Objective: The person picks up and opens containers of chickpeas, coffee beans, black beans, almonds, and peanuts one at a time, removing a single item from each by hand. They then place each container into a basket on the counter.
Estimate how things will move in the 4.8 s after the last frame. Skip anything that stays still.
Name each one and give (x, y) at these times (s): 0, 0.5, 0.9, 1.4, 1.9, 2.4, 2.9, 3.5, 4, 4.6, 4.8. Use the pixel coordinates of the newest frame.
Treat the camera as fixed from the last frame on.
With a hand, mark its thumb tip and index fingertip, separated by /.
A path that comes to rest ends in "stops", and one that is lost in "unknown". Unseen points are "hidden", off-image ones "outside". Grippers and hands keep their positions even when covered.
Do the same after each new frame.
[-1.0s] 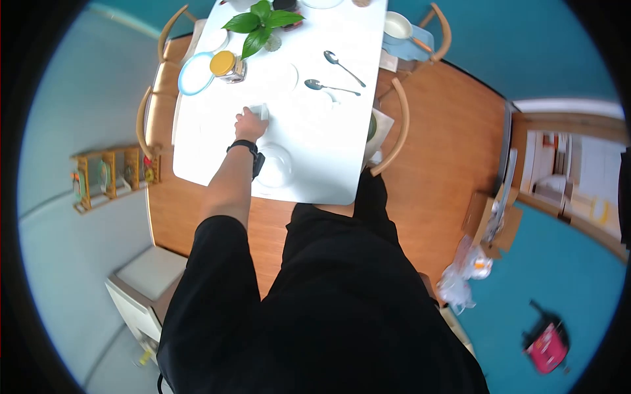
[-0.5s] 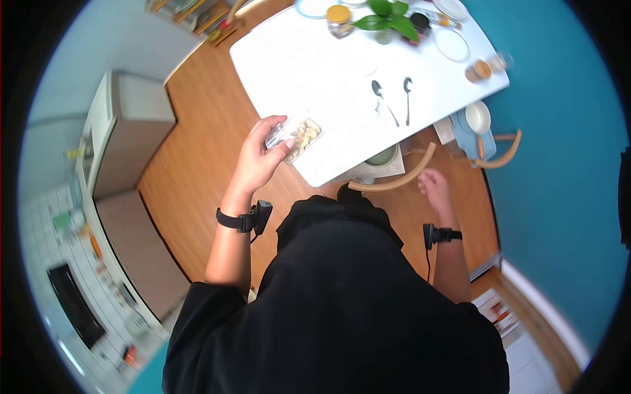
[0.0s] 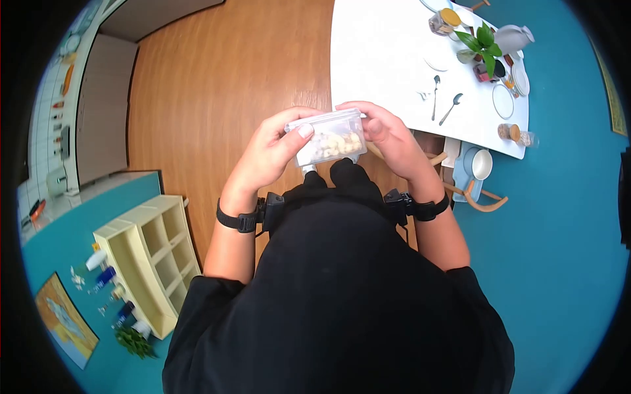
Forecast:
clear plastic box of peanuts with hinged lid: (328, 138) (385, 182) (413, 206) (382, 230) (453, 218) (456, 208) (464, 197) (476, 229) (460, 213) (464, 202) (459, 202)
left hand: (311, 125)/(324, 119) (381, 199)/(362, 145) (421, 225)/(391, 177) (398, 240)/(323, 222) (445, 250)/(406, 177) (459, 238)/(441, 168) (466, 213)/(443, 161) (466, 251)/(425, 192) (459, 245)/(432, 180) (464, 228)/(444, 167) (459, 228)/(438, 169)
right hand: (369, 120)/(344, 108) (415, 182)/(387, 150) (433, 218)/(434, 203) (409, 238)/(402, 203) (458, 186)/(430, 184) (448, 168)/(433, 174) (481, 205)/(483, 189) (507, 193)/(506, 168) (475, 118)/(457, 108) (470, 191)/(462, 177) (466, 190)/(459, 180)

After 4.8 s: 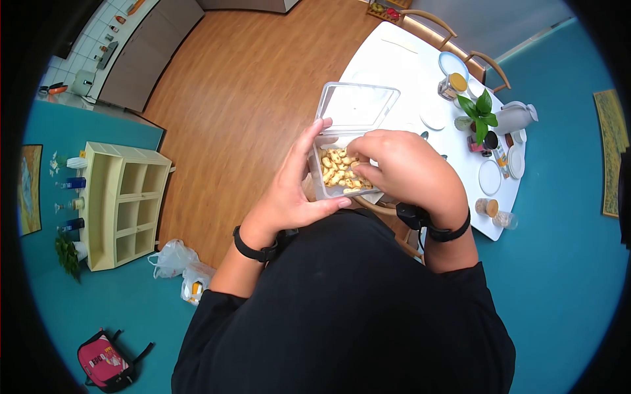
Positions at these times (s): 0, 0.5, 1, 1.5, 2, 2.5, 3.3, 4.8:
clear plastic box of peanuts with hinged lid: (346, 165) (346, 157) (345, 159) (340, 166) (343, 164) (340, 157) (331, 158) (334, 131)
single peanut in shell: hidden (379, 144) (393, 136) (401, 134) (403, 135) hidden hidden hidden
left hand: (348, 202)/(323, 120) (344, 197)/(314, 112) (343, 200)/(313, 115) (339, 204)/(302, 119) (342, 203)/(297, 112) (340, 196)/(299, 123) (324, 146)/(323, 125) (311, 175)/(317, 111)
right hand: (365, 168)/(358, 155) (384, 146)/(379, 136) (407, 135)/(396, 125) (398, 140)/(400, 120) (406, 140)/(399, 128) (417, 126)/(385, 105) (341, 188)/(337, 145) (372, 154)/(345, 144)

